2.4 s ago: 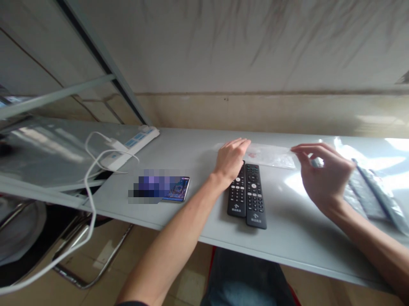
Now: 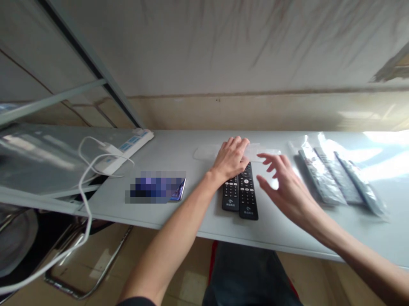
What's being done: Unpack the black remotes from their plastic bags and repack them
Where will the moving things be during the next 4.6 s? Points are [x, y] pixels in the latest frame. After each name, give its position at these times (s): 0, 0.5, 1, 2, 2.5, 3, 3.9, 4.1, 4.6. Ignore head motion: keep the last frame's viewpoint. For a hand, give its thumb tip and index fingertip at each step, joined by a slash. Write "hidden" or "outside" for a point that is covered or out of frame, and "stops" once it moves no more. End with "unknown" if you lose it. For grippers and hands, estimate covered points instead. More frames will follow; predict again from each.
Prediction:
black remote control: [247, 192] [251, 195] [318, 155] [290, 148] [283, 151] [260, 159] [265, 152] [265, 152] [255, 154]
clear plastic bag: [227, 153] [223, 154] [220, 152] [221, 156] [220, 154] [220, 149] [234, 153] [234, 155] [248, 154]
left hand: [243, 155]/[247, 149] [245, 159]/[248, 157] [245, 154]/[247, 147] [246, 150]/[253, 151] [247, 154]/[254, 147] [250, 157]/[257, 153] [242, 156]/[252, 137] [241, 155]/[245, 149] [243, 154]/[247, 152]
right hand: [258, 177]/[255, 158] [249, 205]/[256, 177] [335, 123]/[343, 113] [321, 130]/[313, 138] [312, 132]/[305, 143] [274, 157]/[269, 153] [286, 149]/[300, 147] [288, 148]/[300, 148] [281, 151]/[281, 155]

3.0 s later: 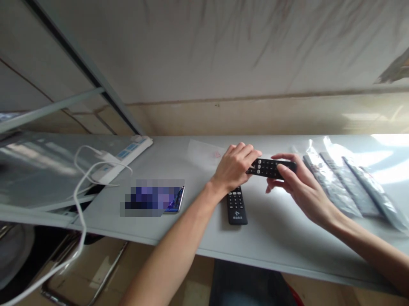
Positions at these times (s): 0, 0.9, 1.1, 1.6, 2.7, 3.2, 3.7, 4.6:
black remote control: [263, 167] [267, 159] [267, 160] [257, 161] [252, 148] [289, 153] [308, 167] [305, 155]
clear plastic bag: [220, 156] [234, 161] [234, 162] [250, 161] [269, 139] [300, 150] [308, 155] [302, 154]
left hand: [252, 164]/[259, 159] [244, 162]/[254, 143] [243, 162]/[247, 156] [245, 161]/[250, 158] [248, 157]/[249, 139] [272, 176]/[282, 147] [268, 184]/[271, 164] [262, 181]/[268, 169]
right hand: [279, 166]/[273, 161] [292, 156]/[306, 153] [293, 155]/[307, 155] [286, 159]/[286, 163] [293, 157]/[300, 141] [297, 149]/[294, 149] [291, 161]/[327, 128] [300, 179]/[273, 151]

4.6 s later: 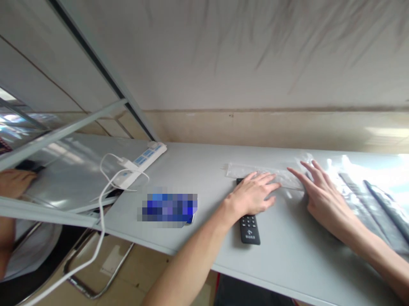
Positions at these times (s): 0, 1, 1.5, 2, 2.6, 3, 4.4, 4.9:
clear plastic bag: [265, 176] [256, 163] [242, 144] [275, 178] [261, 176] [253, 172] [254, 173] [243, 179]
left hand: [275, 198]/[281, 186] [272, 175]/[261, 170] [251, 165]/[256, 160] [252, 167]/[259, 160] [245, 165]/[251, 164] [270, 177]/[276, 173] [260, 177]/[281, 169] [261, 175]/[273, 160]
right hand: [315, 198]/[288, 169] [301, 189]/[299, 190] [287, 201]/[303, 168] unknown

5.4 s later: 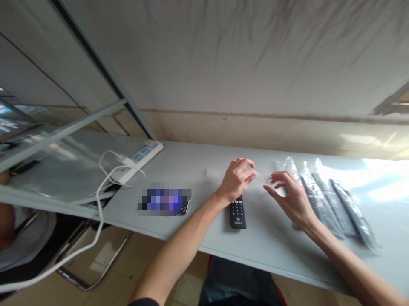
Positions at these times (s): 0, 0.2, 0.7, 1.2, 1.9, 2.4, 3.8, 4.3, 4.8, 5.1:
clear plastic bag: [238, 176] [238, 176] [244, 171] [242, 170] [242, 170] [239, 174] [234, 175] [234, 171] [232, 176] [230, 172]
left hand: [256, 174]/[256, 176] [257, 175]/[256, 176] [246, 172]/[261, 167] [250, 174]/[260, 168] [244, 174]/[261, 166] [250, 177]/[262, 171] [246, 174]/[255, 172] [234, 173]/[249, 168] [245, 177]/[253, 171] [243, 176]/[249, 173]
right hand: [265, 186]/[268, 179] [266, 187]/[265, 182] [278, 181]/[277, 183] [274, 184]/[270, 183] [274, 183]/[269, 174] [266, 189]/[258, 187] [262, 197]/[251, 184] [259, 199]/[247, 184] [262, 197]/[247, 186] [267, 201]/[256, 205]

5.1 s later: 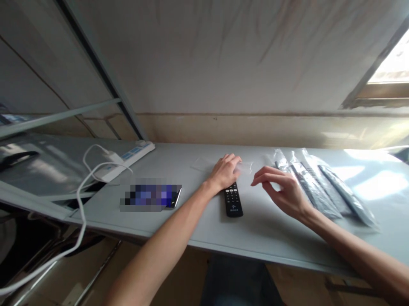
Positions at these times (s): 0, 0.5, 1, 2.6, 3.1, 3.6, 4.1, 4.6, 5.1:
black remote control: [232, 197] [246, 185] [272, 164] [261, 162] [239, 168] [233, 169] [225, 171] [249, 169] [251, 179]
clear plastic bag: [222, 166] [221, 164] [218, 160] [242, 168] [239, 168] [236, 168] [235, 170] [251, 168] [252, 176]
left hand: [236, 168]/[241, 165] [236, 167]/[242, 161] [232, 163]/[235, 159] [243, 172]/[245, 164] [243, 172]/[244, 164] [243, 169]/[244, 164] [247, 172]/[253, 163] [248, 177]/[255, 156] [256, 178]/[258, 161]
right hand: [259, 181]/[248, 188] [246, 192]/[247, 190] [285, 150]/[282, 156] unknown

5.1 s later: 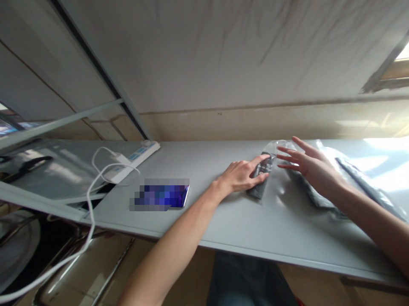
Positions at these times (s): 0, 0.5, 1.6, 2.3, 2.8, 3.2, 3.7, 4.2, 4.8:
black remote control: [261, 176] [271, 178] [274, 175] [274, 176] [275, 177] [275, 177] [277, 174] [266, 167] [269, 169]
clear plastic bag: [262, 173] [271, 173] [273, 171] [273, 172] [274, 173] [273, 173] [275, 170] [264, 163] [266, 165]
left hand: [267, 175]/[268, 156] [270, 176]/[275, 170] [280, 187]/[281, 168] [283, 188]/[286, 170] [283, 186]/[289, 176] [281, 183]/[285, 174] [293, 190]/[291, 172] [275, 172]/[272, 168] [249, 157]/[246, 163]
right hand: [288, 149]/[290, 136] [288, 150]/[306, 127] unknown

